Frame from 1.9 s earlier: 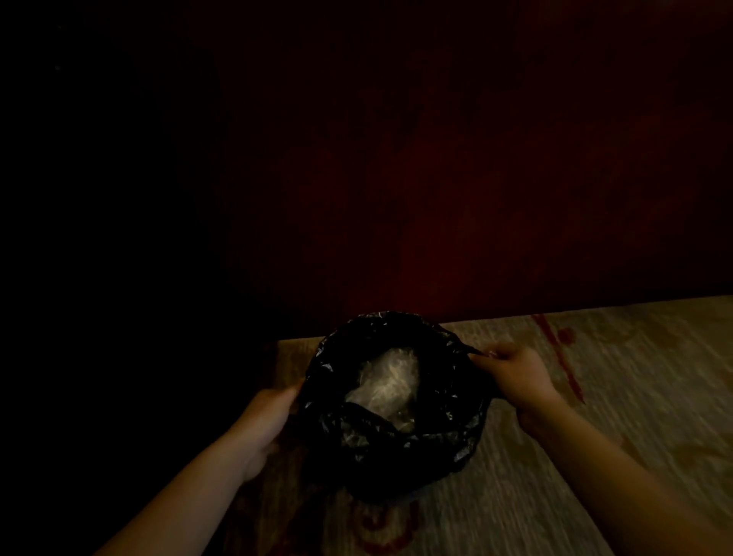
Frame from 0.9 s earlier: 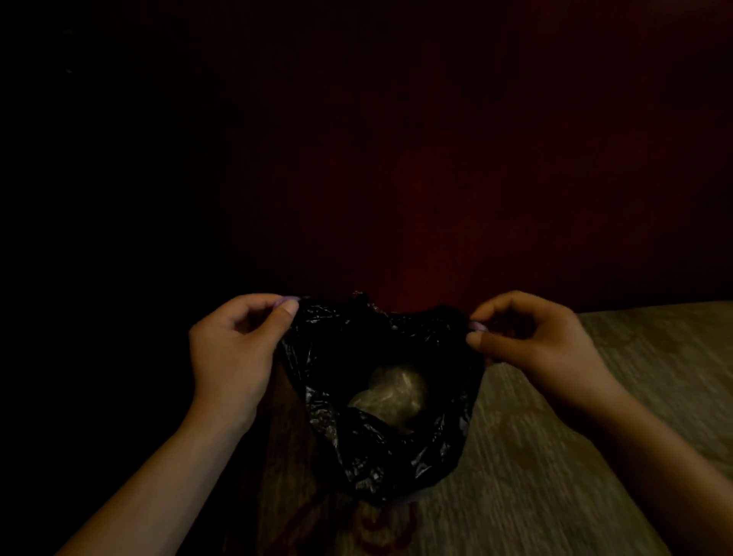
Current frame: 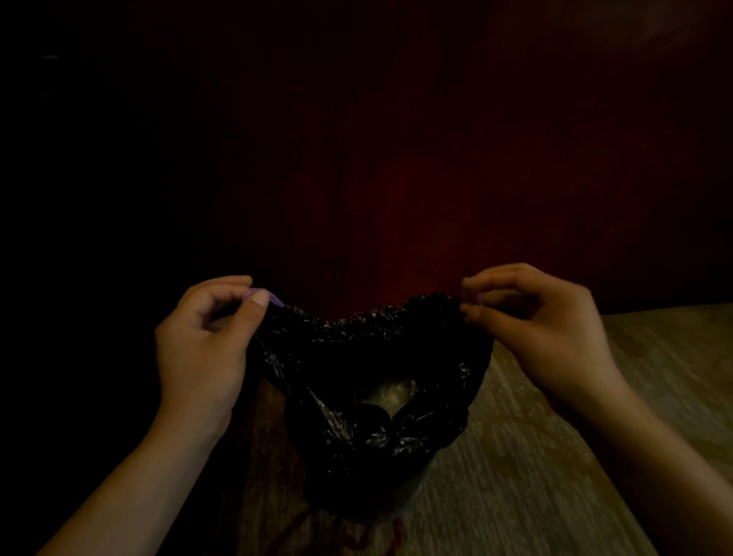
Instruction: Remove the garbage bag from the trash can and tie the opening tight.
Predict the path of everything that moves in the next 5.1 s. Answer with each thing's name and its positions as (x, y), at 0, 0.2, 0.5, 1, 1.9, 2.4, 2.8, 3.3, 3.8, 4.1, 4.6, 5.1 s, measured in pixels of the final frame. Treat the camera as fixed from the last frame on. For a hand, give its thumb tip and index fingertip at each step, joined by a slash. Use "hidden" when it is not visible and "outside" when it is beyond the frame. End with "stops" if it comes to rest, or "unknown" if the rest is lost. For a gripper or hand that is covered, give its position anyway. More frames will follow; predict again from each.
black garbage bag with purple drawstring: (376, 387) (376, 390) (367, 387) (361, 395) (362, 390) (360, 388) (361, 391) (364, 392) (368, 396) (367, 395) (363, 395) (366, 402)
left hand: (259, 291)/(257, 290) (275, 295)/(277, 295) (265, 234)/(263, 235) (238, 209)/(239, 211) (330, 246)/(344, 208) (340, 222)/(358, 229) (338, 227)/(355, 237) (373, 257)/(361, 249) (362, 267)/(364, 277) (356, 271)/(354, 274) (316, 278)/(318, 280) (271, 332)/(271, 338)
right hand: (470, 309)/(466, 286) (465, 308)/(457, 282) (470, 211)/(463, 193) (441, 209)/(439, 197) (361, 219)/(345, 207) (372, 207)/(358, 199) (361, 231)/(361, 236) (374, 285)/(372, 286) (366, 236)/(359, 267) (348, 249)/(340, 273) (385, 242)/(376, 263) (457, 295)/(449, 302)

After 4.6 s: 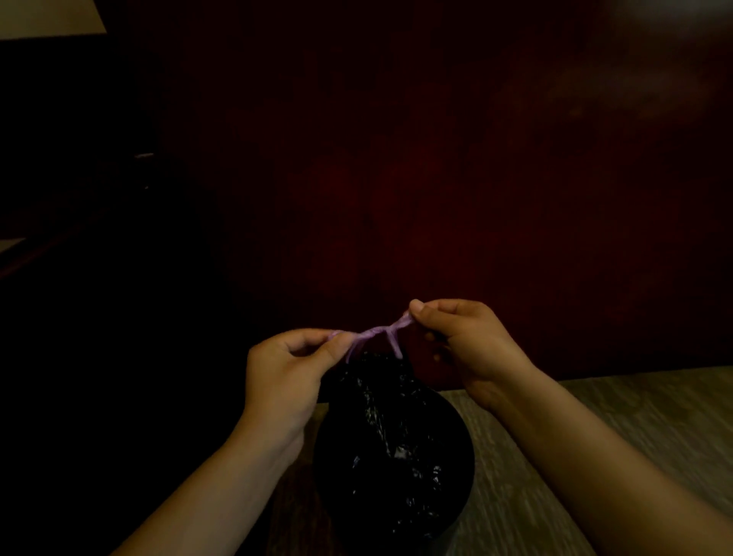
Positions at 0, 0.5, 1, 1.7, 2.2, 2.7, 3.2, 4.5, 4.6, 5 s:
black garbage bag with purple drawstring: (392, 445) (393, 453) (391, 455) (384, 454) (371, 370) outside hidden hidden hidden hidden
left hand: (351, 335)/(353, 337) (307, 381)/(308, 387) (389, 439)/(318, 359) (366, 403)/(363, 383) (353, 265)/(351, 253) outside unknown
right hand: (411, 303)/(403, 322) (479, 350)/(471, 357) (428, 363)/(436, 351) (399, 381)/(389, 374) (418, 271)/(406, 263) outside unknown

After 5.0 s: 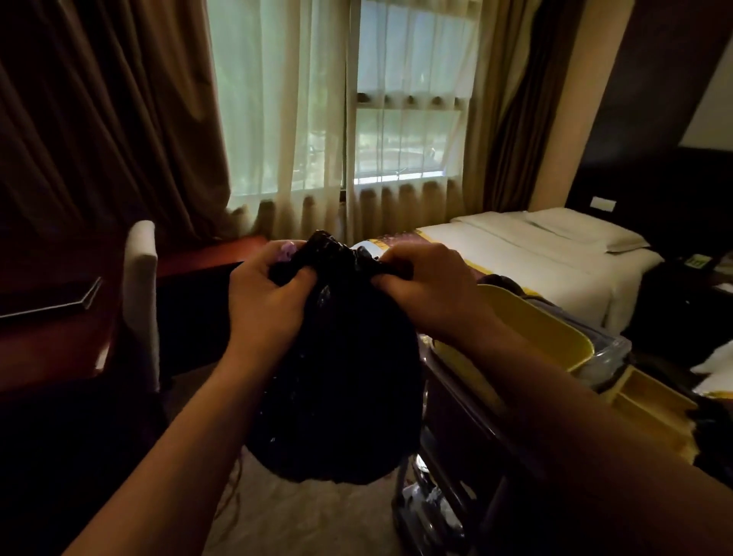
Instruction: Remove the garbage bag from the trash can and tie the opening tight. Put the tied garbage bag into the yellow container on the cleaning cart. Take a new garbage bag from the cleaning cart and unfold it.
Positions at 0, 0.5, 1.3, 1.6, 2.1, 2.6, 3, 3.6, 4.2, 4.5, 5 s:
black garbage bag with purple drawstring: (338, 369) (391, 229) (498, 224) (499, 255) (488, 313) (493, 359) (490, 345) (481, 326) (481, 326) hidden hidden
left hand: (320, 262)/(320, 244) (392, 143)/(388, 151) (485, 152)/(492, 155) (499, 188)/(504, 185) (497, 259)/(503, 251) (489, 313)/(487, 319) (483, 292)/(497, 284) (430, 262)/(428, 245) (332, 247)/(331, 231) (313, 246)/(311, 231) (305, 233)/(299, 222)
right hand: (371, 275)/(371, 275) (435, 123)/(433, 121) (542, 159)/(541, 156) (546, 199)/(545, 196) (527, 280)/(525, 277) (510, 337)/(511, 335) (505, 319)/(510, 307) (452, 265)/(462, 259) (350, 238)/(360, 231) (331, 238)/(339, 232) (323, 227)/(327, 224)

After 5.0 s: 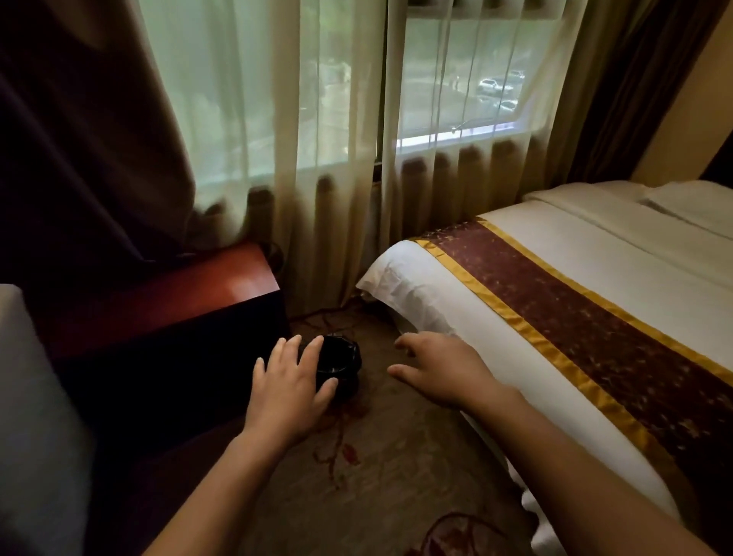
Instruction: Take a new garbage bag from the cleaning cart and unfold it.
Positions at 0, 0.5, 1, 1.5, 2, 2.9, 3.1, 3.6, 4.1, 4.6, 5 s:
black garbage bag with purple drawstring: (337, 359) (337, 359) (337, 359) (337, 359) (337, 359) (333, 359) (334, 350) (335, 351) (335, 352) (333, 345) (333, 343)
left hand: (335, 373)/(317, 329) (314, 302)/(301, 278) (317, 279)/(304, 263) (331, 305)/(313, 298) (319, 351)/(303, 347) (308, 362)/(306, 357) (302, 352)/(301, 346) (308, 352)/(307, 345) (332, 371)/(321, 375) (315, 366)/(317, 371) (308, 350)/(308, 354)
right hand: (385, 365)/(392, 339) (354, 293)/(361, 283) (350, 263)/(353, 259) (360, 288)/(359, 287) (350, 328)/(351, 327) (351, 339)/(350, 340) (351, 328)/(348, 326) (342, 331)/(341, 328) (340, 323)/(344, 323) stops

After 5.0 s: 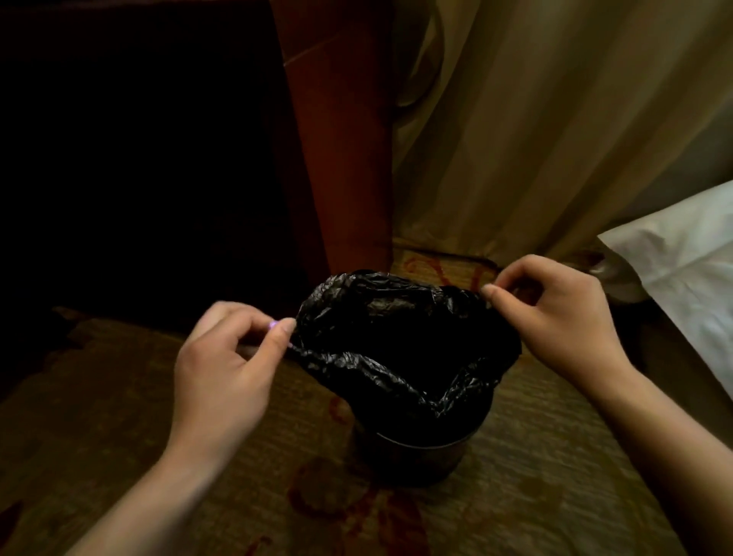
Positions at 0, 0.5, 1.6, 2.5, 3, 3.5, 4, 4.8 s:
black garbage bag with purple drawstring: (407, 355) (420, 352) (437, 308) (423, 327) (424, 335) (423, 340) (424, 340) (419, 331)
left hand: (286, 323)/(283, 337) (337, 279)/(340, 290) (385, 152)/(394, 151) (409, 201)/(420, 210) (397, 212)/(399, 212) (407, 243)/(391, 232) (407, 211)/(400, 220) (385, 233)/(382, 226)
right hand: (485, 289)/(495, 292) (462, 280)/(472, 284) (462, 124)/(476, 129) (420, 206)/(400, 196) (412, 198)/(404, 200) (407, 246)/(401, 246) (399, 218)/(375, 214) (398, 227)/(403, 218)

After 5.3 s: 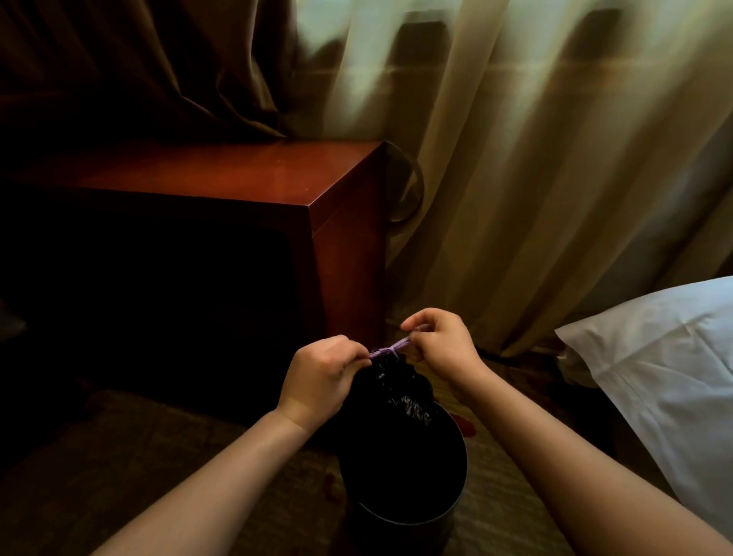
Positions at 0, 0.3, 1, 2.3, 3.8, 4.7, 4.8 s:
black garbage bag with purple drawstring: (399, 426) (399, 438) (397, 447) (407, 272) hidden hidden hidden
left hand: (365, 361)/(366, 358) (337, 406)/(340, 402) (390, 415)/(362, 379) (400, 198)/(416, 174) unknown
right hand: (417, 335)/(405, 329) (464, 354)/(451, 350) (415, 416)/(403, 374) (459, 218)/(453, 225) unknown

